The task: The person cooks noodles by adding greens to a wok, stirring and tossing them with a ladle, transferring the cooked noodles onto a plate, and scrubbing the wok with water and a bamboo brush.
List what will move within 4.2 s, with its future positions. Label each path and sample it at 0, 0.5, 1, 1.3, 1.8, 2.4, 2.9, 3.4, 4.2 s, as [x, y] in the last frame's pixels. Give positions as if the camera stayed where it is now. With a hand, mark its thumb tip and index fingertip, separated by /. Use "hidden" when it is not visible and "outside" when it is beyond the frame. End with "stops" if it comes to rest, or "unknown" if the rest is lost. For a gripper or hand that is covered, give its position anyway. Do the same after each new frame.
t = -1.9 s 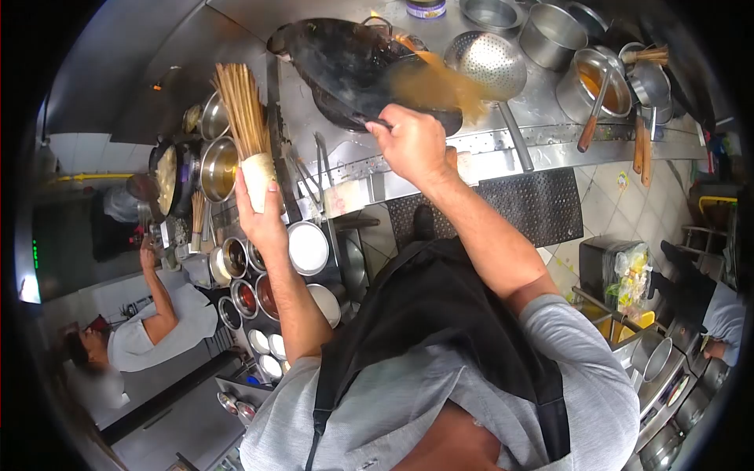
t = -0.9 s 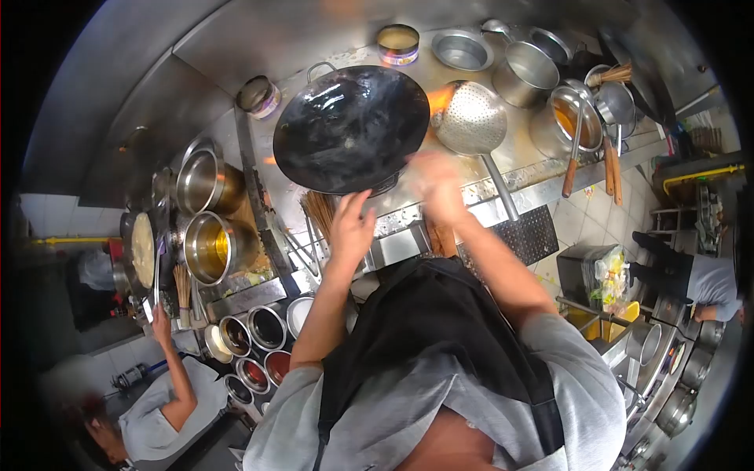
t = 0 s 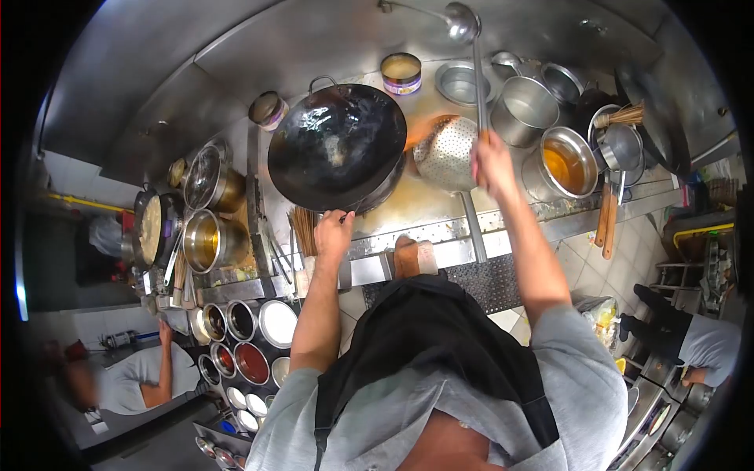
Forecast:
bamboo wok brush with white handle: [305, 241] [305, 241] [305, 241] [305, 241] [305, 241] [305, 241] [305, 241] [302, 242] [283, 242]
steel ladle with wooden handle: [478, 85] [495, 85] [485, 108] [483, 105] [438, 167] [485, 109] [480, 103] [451, 152] [555, 166]
left hand: [351, 214]/[343, 216] [341, 229]/[341, 218] [332, 305]/[331, 295] [337, 268]/[338, 259] [348, 216]/[349, 212] [334, 284]/[335, 276] [342, 300]/[341, 293] [313, 270]/[298, 256] [301, 271]/[283, 263]
right hand: [475, 142]/[474, 140] [505, 144]/[505, 133] [488, 122]/[488, 125] [504, 117]/[496, 119] [497, 208]/[468, 204] [501, 153]/[501, 144] [495, 107]/[493, 109] [495, 189]/[466, 183] [530, 232]/[547, 212]

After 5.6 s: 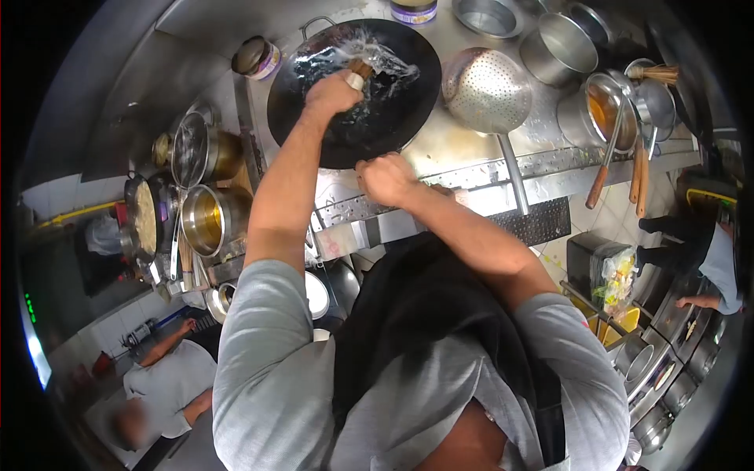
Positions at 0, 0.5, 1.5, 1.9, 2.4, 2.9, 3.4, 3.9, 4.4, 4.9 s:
bamboo wok brush with white handle: [359, 73] [393, 67] [346, 122] [353, 126] [340, 135] [325, 113] [338, 133] [360, 101] [341, 100] [347, 128]
left hand: [360, 103]/[352, 83] [381, 108]/[374, 74] [328, 148]/[328, 140] [336, 159]/[337, 139] [323, 164]/[325, 150] [307, 135]/[305, 121] [326, 141]/[335, 122] [358, 121]/[350, 111] [323, 117]/[320, 109] [330, 159]/[334, 141]

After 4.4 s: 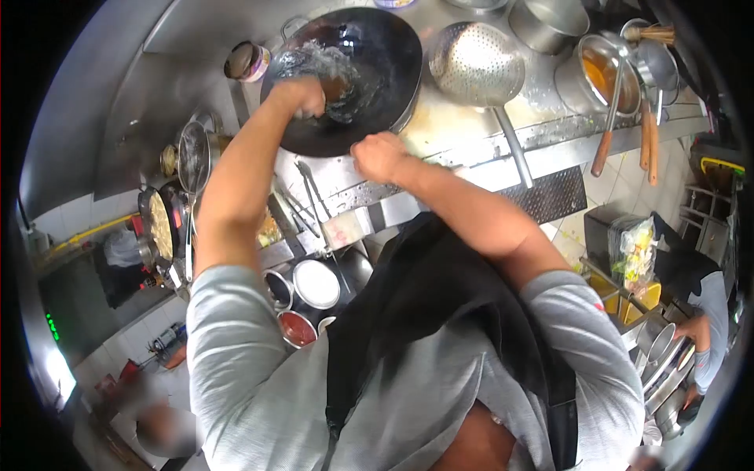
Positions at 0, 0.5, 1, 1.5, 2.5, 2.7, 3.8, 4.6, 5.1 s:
black wok: [342, 81] [335, 84] [327, 88] [328, 87] [329, 83] [328, 85] [318, 130] [328, 105] [324, 87]
bamboo wok brush with white handle: [328, 91] [335, 117] [330, 123] [321, 115] [349, 118] [338, 66] [232, 183] [147, 118] [261, 63]
left hand: [310, 110]/[308, 102] [321, 149]/[324, 132] [322, 155]/[323, 142] [316, 143]/[315, 135] [330, 156]/[336, 121] [340, 102]/[327, 71] [259, 214]/[238, 205] [170, 137]/[148, 134] [293, 86]/[267, 77]
right hand: [365, 163]/[367, 162] [361, 161]/[364, 161] [358, 162]/[363, 159] [358, 164]/[363, 160] [360, 161]/[367, 159] [361, 163]/[367, 160] [357, 207]/[371, 202] [360, 185]/[369, 183] [349, 169]/[354, 166]

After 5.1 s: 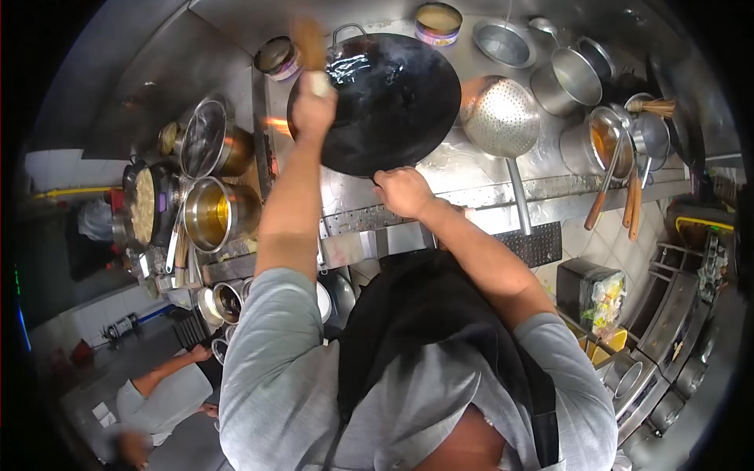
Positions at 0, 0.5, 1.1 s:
bamboo wok brush with white handle: [312, 61] [293, 54] [308, 58]
left hand: [337, 94]/[312, 78] [305, 91]/[289, 73] [323, 90]/[301, 68]

